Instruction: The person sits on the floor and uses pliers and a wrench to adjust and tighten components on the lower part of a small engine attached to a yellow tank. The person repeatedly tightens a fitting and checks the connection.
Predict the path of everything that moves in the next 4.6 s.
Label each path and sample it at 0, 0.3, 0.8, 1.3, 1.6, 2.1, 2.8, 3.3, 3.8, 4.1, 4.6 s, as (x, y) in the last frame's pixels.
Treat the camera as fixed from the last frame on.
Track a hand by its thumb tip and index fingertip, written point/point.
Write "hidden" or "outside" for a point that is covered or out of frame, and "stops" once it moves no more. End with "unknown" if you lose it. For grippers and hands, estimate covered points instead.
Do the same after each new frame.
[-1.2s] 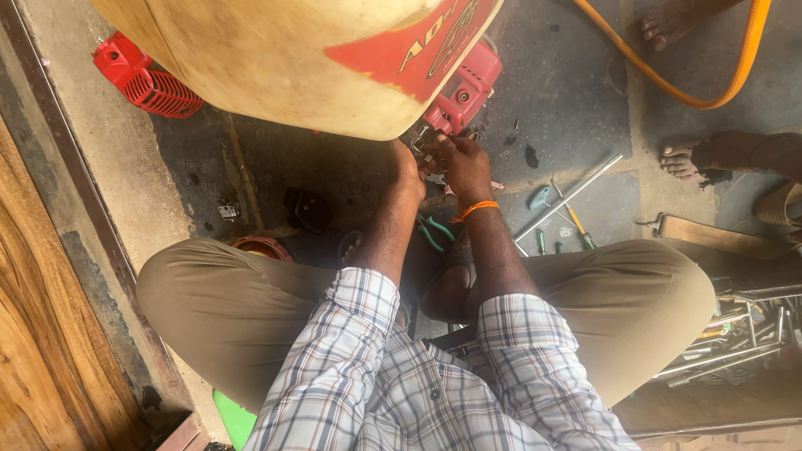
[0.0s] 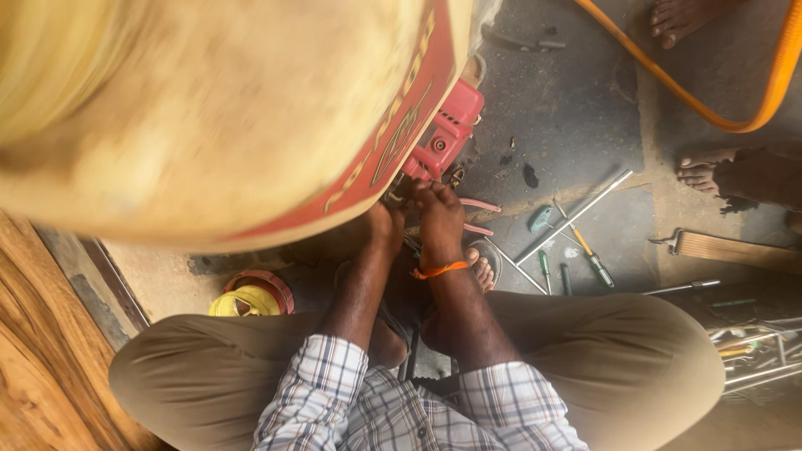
small metal carburetor: (402, 194) (400, 197) (405, 197) (419, 191) (430, 191) (447, 191) stops
left hand: (372, 176)/(397, 168) (392, 184)/(398, 174) (393, 181)/(391, 171) (394, 171)/(394, 165) (396, 164)/(397, 160) (385, 173)/(399, 180) (408, 169)/(405, 166) (402, 173)/(402, 171) (413, 171)/(410, 167) (412, 170)/(408, 166) (309, 184)/(328, 186)
right hand: (422, 186)/(418, 186) (421, 187)/(415, 187) (423, 190)/(416, 188) (426, 185)/(419, 187) (419, 186)/(420, 193) (464, 184)/(461, 188) (410, 244)/(416, 229) (464, 240)/(484, 226) (451, 236)/(472, 222) (455, 236)/(475, 221) (465, 228)/(469, 198)

